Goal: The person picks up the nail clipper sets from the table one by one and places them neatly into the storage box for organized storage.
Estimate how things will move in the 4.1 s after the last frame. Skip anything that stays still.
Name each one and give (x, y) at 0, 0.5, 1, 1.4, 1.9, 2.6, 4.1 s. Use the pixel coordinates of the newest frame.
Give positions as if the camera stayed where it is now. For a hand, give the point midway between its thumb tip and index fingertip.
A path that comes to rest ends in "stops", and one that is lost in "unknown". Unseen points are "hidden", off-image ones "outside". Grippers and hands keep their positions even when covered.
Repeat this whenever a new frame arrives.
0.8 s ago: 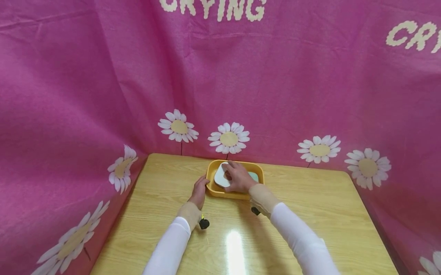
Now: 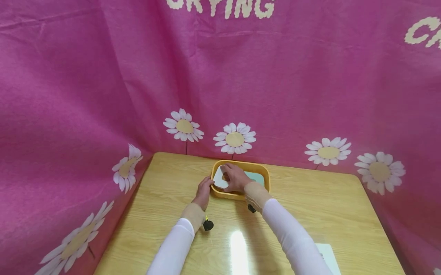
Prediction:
right hand: (224, 177) (225, 178) (225, 179) (225, 178) (225, 179) (226, 179) (273, 182)

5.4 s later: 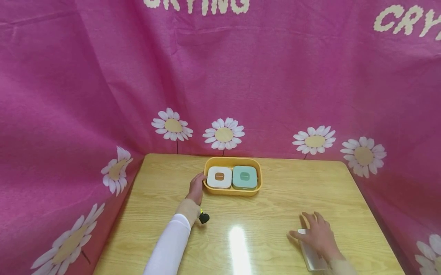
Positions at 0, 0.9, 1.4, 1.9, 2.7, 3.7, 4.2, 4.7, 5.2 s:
white rectangular manicure set box: (314, 250) (312, 249) (311, 248) (310, 246) (300, 231) (287, 217) (274, 205) (263, 194) (258, 189)
right hand: (296, 218) (301, 235) (302, 234) (302, 232) (296, 216) (285, 203) (272, 192) (262, 182) (257, 178)

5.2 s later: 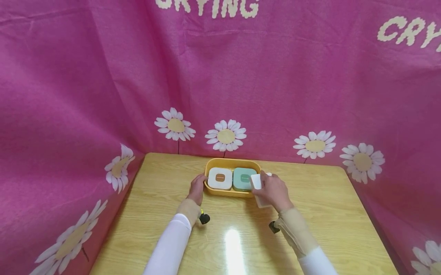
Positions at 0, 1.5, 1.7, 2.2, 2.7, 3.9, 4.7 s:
white rectangular manicure set box: (263, 190) (242, 175) (241, 174) (242, 176) (245, 178) stops
right hand: (258, 180) (239, 169) (238, 169) (239, 174) (242, 173) stops

